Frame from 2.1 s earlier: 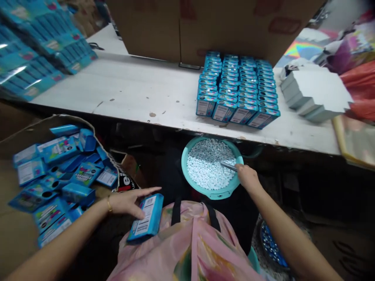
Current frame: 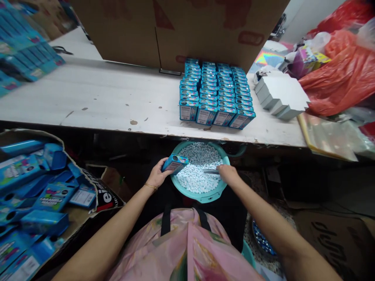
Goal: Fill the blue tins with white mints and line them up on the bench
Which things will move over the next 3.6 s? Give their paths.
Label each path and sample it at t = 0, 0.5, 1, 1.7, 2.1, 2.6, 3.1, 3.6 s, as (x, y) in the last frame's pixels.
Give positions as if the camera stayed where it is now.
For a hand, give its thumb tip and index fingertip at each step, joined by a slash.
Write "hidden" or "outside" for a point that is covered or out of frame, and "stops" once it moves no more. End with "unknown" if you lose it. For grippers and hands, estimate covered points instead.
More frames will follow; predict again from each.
long metal scoop: (198, 167) (195, 167) (201, 164) (200, 174) (199, 171) (198, 164) (211, 166) (190, 168)
blue mint tin: (175, 164) (166, 163) (182, 165) (175, 163) (168, 162) (181, 164) (180, 165) (167, 163)
left hand: (173, 170)/(170, 160) (166, 169)/(161, 160) (182, 172)/(181, 162) (172, 170)/(169, 161) (167, 168)/(162, 160) (180, 172)/(180, 162) (175, 171)/(173, 162) (165, 169)/(160, 162)

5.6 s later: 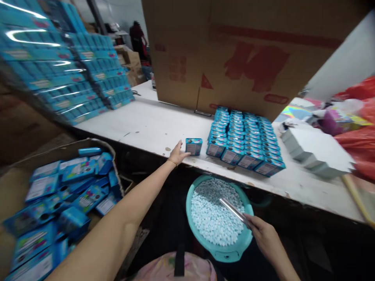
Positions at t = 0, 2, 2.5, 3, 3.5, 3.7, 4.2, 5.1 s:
long metal scoop: (233, 211) (233, 223) (210, 204) (228, 204) (229, 207) (231, 206) (211, 204) (223, 206)
blue mint tin: (107, 205) (104, 212) (161, 206) (205, 199) (209, 202) (210, 201) (196, 193) (206, 201)
left hand: (190, 153)/(185, 141) (111, 220)/(109, 201) (164, 208)/(171, 194) (207, 208)/(210, 194) (207, 211)/(214, 198) (207, 209)/(214, 197) (198, 202)/(198, 188) (205, 210)/(211, 197)
right hand: (249, 222)/(243, 215) (247, 227)/(243, 228) (216, 210)/(213, 207) (244, 212)/(237, 209) (242, 209)/(238, 211) (249, 212)/(244, 213) (217, 213)/(213, 208) (239, 210)/(234, 211)

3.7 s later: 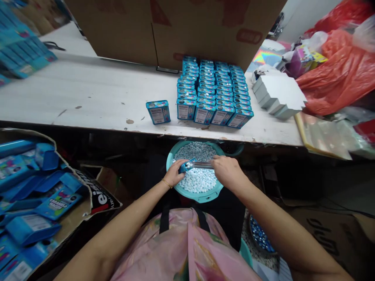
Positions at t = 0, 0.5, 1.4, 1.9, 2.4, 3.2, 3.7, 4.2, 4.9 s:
long metal scoop: (203, 165) (189, 167) (195, 166) (200, 164) (190, 168) (195, 165) (208, 171) (188, 166) (194, 163)
blue mint tin: (187, 165) (172, 161) (183, 167) (182, 164) (172, 162) (182, 166) (174, 163) (166, 161) (180, 165)
left hand: (184, 173)/(189, 161) (172, 169)/(171, 158) (182, 174)/(186, 161) (180, 172)/(184, 159) (173, 169)/(172, 158) (180, 172)/(183, 160) (174, 170)/(174, 159) (169, 168)/(165, 157) (179, 172)/(181, 159)
right hand: (218, 165)/(215, 167) (195, 172)/(192, 170) (209, 165)/(206, 168) (216, 163)/(211, 165) (197, 173)/(193, 171) (210, 165)/(206, 167) (220, 171)/(215, 172) (197, 170)/(193, 168) (210, 164)/(205, 166)

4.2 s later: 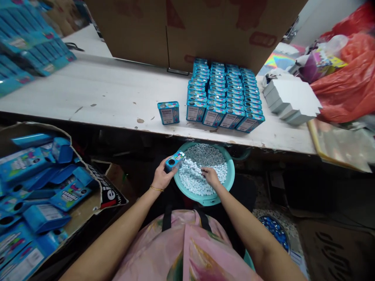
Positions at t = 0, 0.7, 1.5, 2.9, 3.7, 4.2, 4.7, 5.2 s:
long metal scoop: (195, 167) (202, 166) (202, 177) (209, 165) (209, 178) (211, 175) (213, 172) (215, 169)
blue mint tin: (174, 162) (188, 166) (182, 164) (190, 168) (165, 116) (167, 110) stops
blue mint tin: (45, 217) (45, 217) (45, 217) (45, 217) (45, 217) (43, 210) (56, 207) (157, 185)
left hand: (177, 169)/(173, 158) (186, 173)/(189, 161) (180, 172)/(180, 160) (182, 176)/(191, 162) (165, 123)/(158, 107) (37, 195)/(9, 197) (1, 238)/outside (149, 192)/(148, 179)
right hand: (203, 172)/(199, 169) (219, 167)/(213, 169) (210, 177)/(207, 177) (229, 168)/(221, 165) (222, 182)/(217, 179) unknown

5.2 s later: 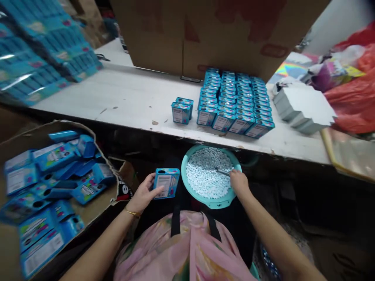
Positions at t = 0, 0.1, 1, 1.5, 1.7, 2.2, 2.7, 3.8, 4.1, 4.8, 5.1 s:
long metal scoop: (223, 173) (216, 172) (217, 168) (217, 167) (220, 167) (205, 171) (217, 167) (227, 171) (202, 171) (215, 166) (213, 165)
blue mint tin: (166, 183) (164, 180) (195, 168) (196, 168) (199, 168) (188, 163) (188, 164) (193, 166) (184, 162) (196, 165) (197, 166)
left hand: (163, 187)/(161, 175) (165, 182)/(162, 172) (199, 174)/(200, 164) (199, 173)/(201, 163) (199, 172)/(202, 163) (189, 168)/(187, 159) (191, 169)/(186, 159) (192, 169)/(192, 160) (185, 166)/(181, 158) (196, 171)/(197, 161) (196, 172)/(197, 163)
right hand: (231, 176)/(229, 176) (223, 175)/(219, 174) (234, 170)/(228, 171) (231, 168)/(228, 171) (234, 170)/(230, 172) (212, 176)/(209, 175) (227, 173)/(222, 170) (238, 173)/(233, 174) (207, 176)/(203, 173) (231, 169)/(224, 170) (229, 167)/(225, 169)

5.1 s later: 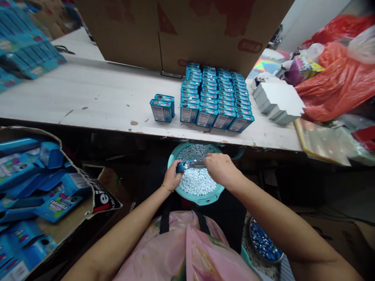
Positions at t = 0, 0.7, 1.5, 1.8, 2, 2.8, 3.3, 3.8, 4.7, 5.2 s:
long metal scoop: (197, 164) (186, 169) (196, 165) (207, 164) (199, 176) (198, 164) (201, 166) (215, 171) hidden hidden
blue mint tin: (185, 165) (168, 162) (184, 167) (182, 166) (175, 166) (179, 166) (183, 168) (168, 140) (164, 121) (164, 121)
left hand: (182, 172)/(182, 162) (168, 168)/(162, 160) (182, 173)/(183, 163) (178, 173)/(177, 163) (172, 173)/(170, 163) (178, 172)/(177, 162) (179, 175)/(182, 164) (164, 147)/(160, 136) outside outside
right hand: (212, 164)/(208, 166) (193, 173)/(190, 170) (209, 165)/(206, 167) (224, 167)/(218, 168) (208, 176)/(204, 176) (213, 166)/(207, 165) (218, 168)/(213, 169) (227, 173)/(221, 171) unknown

